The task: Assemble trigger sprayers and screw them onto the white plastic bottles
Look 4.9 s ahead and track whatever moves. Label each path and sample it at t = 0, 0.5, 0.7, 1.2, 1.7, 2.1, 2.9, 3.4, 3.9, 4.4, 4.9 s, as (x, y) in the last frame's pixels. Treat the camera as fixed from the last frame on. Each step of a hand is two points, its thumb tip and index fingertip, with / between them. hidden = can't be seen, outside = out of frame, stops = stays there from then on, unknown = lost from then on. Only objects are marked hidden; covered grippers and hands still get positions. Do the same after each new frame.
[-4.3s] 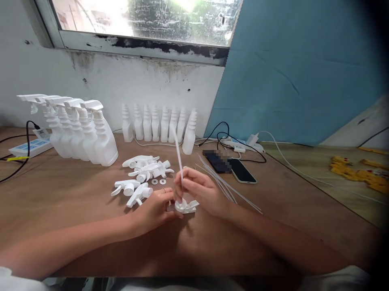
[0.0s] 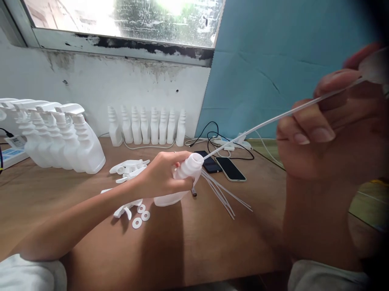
white trigger sprayer head: hidden (209, 139) (188, 144) (184, 142) (179, 138) (180, 137) (180, 138) stops
white plastic bottle: (178, 182) (179, 189) (179, 187) (177, 187) (171, 185) (172, 185) (173, 187) stops
left hand: (191, 181)/(201, 170) (194, 179)/(199, 172) (191, 175)/(192, 174) (184, 161)/(178, 136) (175, 148)/(179, 142) (175, 147)/(178, 144) (172, 146)/(176, 142) (172, 145)/(174, 144) (172, 145)/(176, 144) (171, 146)/(173, 146) (170, 146)/(172, 146)

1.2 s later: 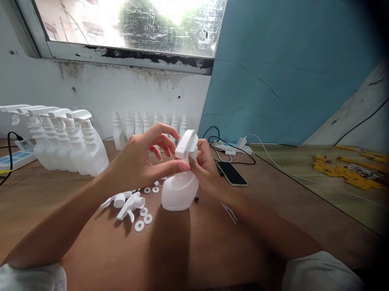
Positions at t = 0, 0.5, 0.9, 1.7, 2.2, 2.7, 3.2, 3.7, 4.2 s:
left hand: (187, 165)/(181, 141) (178, 152)/(182, 147) (178, 151)/(181, 148) (175, 150)/(179, 147) (175, 149)/(177, 149) (175, 150)/(179, 149) (174, 151)/(176, 151) (173, 150)/(175, 150) (177, 152)/(180, 153)
right hand: (184, 156)/(189, 150) (189, 158)/(178, 154) (190, 158)/(177, 151) (190, 157)/(178, 157) (186, 158)/(175, 154) (184, 158)/(175, 158) (183, 159)/(174, 156) (185, 159)/(172, 156) (182, 162)/(175, 167)

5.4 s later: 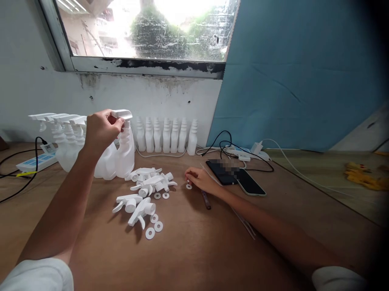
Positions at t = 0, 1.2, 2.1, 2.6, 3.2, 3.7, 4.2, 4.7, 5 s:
white trigger sprayer head: (122, 116) (117, 121) (114, 122) stops
small white ring washer: hidden (190, 180) (189, 182) (189, 182) (191, 181) (198, 192) (184, 210) hidden hidden
white trigger sprayer head: (156, 179) (156, 179) (156, 179) (156, 179) (160, 179) (191, 224) (184, 224) stops
left hand: (124, 122)/(123, 122) (117, 128)/(115, 119) (131, 130)/(125, 127) (158, 181)/(161, 174) (160, 190)/(168, 179) (192, 231)/(194, 214) (185, 225)/(187, 215) (182, 221)/(185, 215) (182, 221)/(184, 219)
right hand: (186, 175)/(187, 178) (189, 174)/(189, 177) (189, 187)/(188, 186) (190, 189)/(188, 187) (191, 189)/(190, 187) (198, 193)/(197, 194) (195, 211)/(184, 211) (193, 218)/(188, 218) (192, 219)/(188, 217)

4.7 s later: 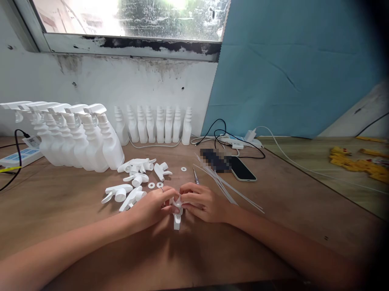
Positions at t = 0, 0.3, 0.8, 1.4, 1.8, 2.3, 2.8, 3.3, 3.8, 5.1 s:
white trigger sprayer head: (177, 212) (177, 213) (177, 213) (178, 212) (177, 213) (179, 213) (179, 212) (187, 230) (187, 222) (187, 222)
thin white dip tube: hidden hidden hidden hidden hidden hidden hidden (225, 188) (219, 159) (206, 172)
left hand: (175, 208)/(178, 203) (175, 208)/(178, 206) (177, 208)/(177, 207) (176, 206)/(178, 206) (176, 208)/(177, 206) (178, 208)/(178, 205) (177, 212)/(176, 208) (185, 230)/(188, 217) (186, 225)/(191, 213) (186, 224)/(190, 211)
right hand: (186, 205)/(181, 205) (185, 205)/(180, 204) (183, 203)/(182, 203) (184, 203)/(180, 204) (184, 205)/(179, 203) (184, 205)/(181, 202) (197, 184)/(191, 183) (213, 179)/(215, 180) (220, 155)/(221, 157) (191, 202)/(189, 203)

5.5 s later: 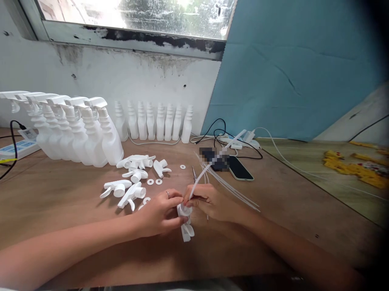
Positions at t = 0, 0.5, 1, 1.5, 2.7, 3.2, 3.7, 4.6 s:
white trigger sprayer head: (185, 220) (186, 221) (202, 206) (203, 206) (213, 191) outside (286, 65) (183, 121)
thin white dip tube: (212, 162) (221, 176) (189, 163) (192, 170) (194, 173) (292, 102) hidden hidden
white plastic bottle: (187, 125) (187, 125) (187, 125) (187, 125) (190, 111) (184, 171) (185, 176) (184, 181)
left hand: (185, 220)/(190, 209) (187, 218)/(189, 212) (181, 189)/(183, 185) (187, 131)/(185, 126) (192, 125)/(191, 110) (179, 190)/(179, 179) (180, 196)/(181, 184) (180, 199)/(176, 183)
right hand: (186, 201)/(189, 207) (185, 204)/(191, 211) (193, 185)/(193, 187) (199, 184)/(193, 176) (220, 188)/(208, 183) outside/(354, 1) unknown

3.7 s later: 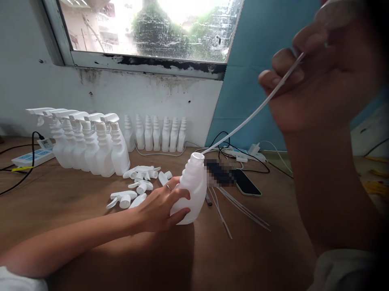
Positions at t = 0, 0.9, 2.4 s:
white trigger sprayer head: (279, 97) (190, 139) (195, 153)
white plastic bottle: (191, 190) (190, 195) (186, 204)
left hand: (186, 210)/(187, 198) (185, 214)/(181, 196) (191, 152)/(193, 149)

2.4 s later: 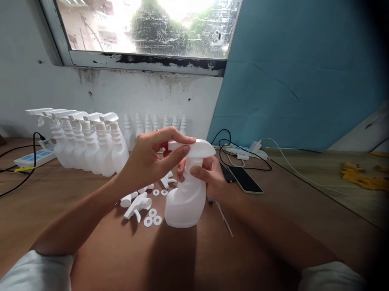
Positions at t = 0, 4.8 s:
white plastic bottle: (185, 202) (122, 154)
left hand: (190, 150)/(192, 147) (132, 115)/(134, 114)
right hand: (196, 167)/(184, 168) (209, 156)/(211, 159)

